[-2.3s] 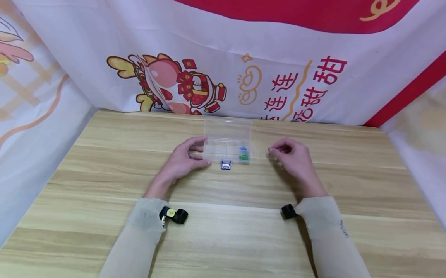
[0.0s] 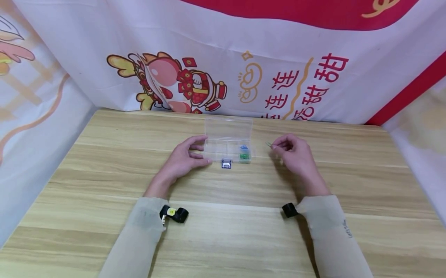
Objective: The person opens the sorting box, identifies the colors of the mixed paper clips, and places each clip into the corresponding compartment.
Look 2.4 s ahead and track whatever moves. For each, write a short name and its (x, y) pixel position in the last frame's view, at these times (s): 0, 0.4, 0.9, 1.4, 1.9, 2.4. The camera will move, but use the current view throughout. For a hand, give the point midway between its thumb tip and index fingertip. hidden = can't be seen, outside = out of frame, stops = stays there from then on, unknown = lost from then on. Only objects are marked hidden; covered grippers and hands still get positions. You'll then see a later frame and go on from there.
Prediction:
green paper clip: (270, 145) (259, 148) (247, 153) (247, 155) hidden hidden
right hand: (271, 146) (260, 149) (248, 153) stops

